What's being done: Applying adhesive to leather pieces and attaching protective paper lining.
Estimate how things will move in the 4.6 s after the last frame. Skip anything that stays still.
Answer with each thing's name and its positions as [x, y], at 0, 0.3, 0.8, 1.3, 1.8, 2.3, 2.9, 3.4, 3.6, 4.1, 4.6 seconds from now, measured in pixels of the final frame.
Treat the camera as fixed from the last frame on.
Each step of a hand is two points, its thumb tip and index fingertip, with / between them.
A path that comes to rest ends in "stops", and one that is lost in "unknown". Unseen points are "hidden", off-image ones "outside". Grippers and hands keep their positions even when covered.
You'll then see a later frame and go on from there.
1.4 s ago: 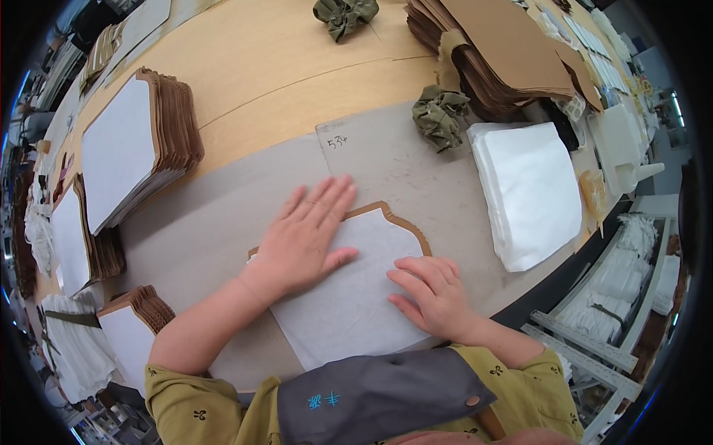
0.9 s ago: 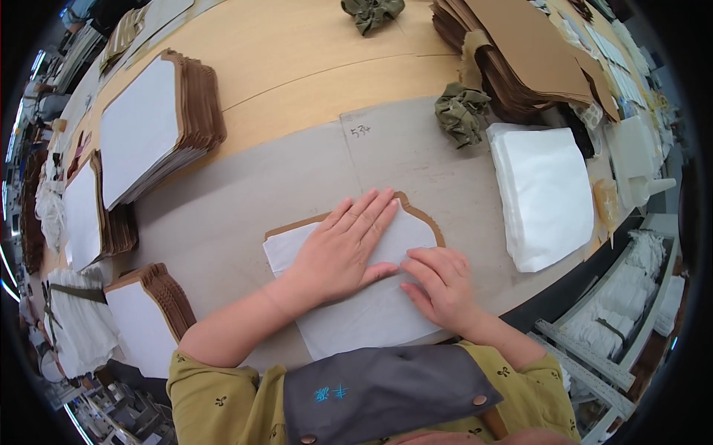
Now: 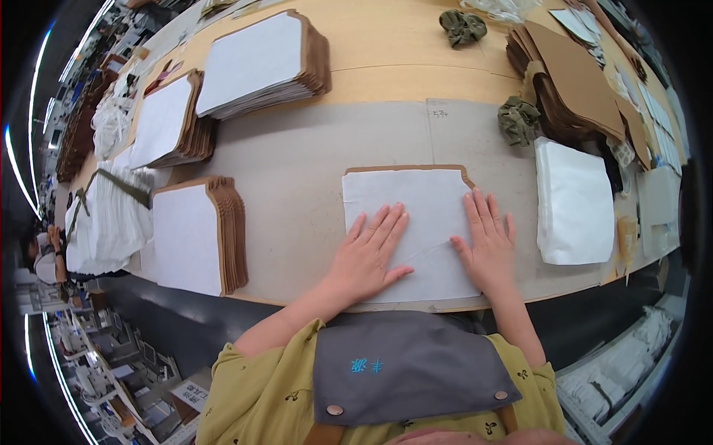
brown leather piece with white paper lining: [412, 231] [412, 231] [412, 231] [410, 231] [405, 236] [405, 236] [403, 239] [404, 232] [411, 231] [414, 232] [310, 231]
right hand: [451, 239]/[470, 197] [455, 234]/[470, 195] [439, 206]/[449, 169] [393, 192]/[402, 177] [395, 192]/[405, 183] [396, 193]/[405, 183] [397, 195]/[404, 186] [398, 175]/[403, 165] [408, 166]/[410, 151] [502, 224]/[507, 207] [423, 218]/[413, 212]

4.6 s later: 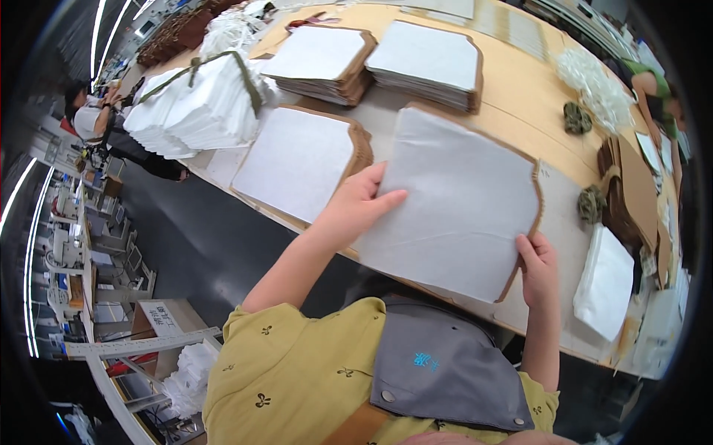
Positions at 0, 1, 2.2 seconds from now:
brown leather piece with white paper lining: [455, 202] [300, 161] [275, 163]
left hand: [404, 194]/[408, 167] [261, 146]/[259, 131] [340, 206]/[351, 202]
right hand: [519, 238]/[511, 232] [345, 173]/[352, 183] [361, 224]/[350, 212]

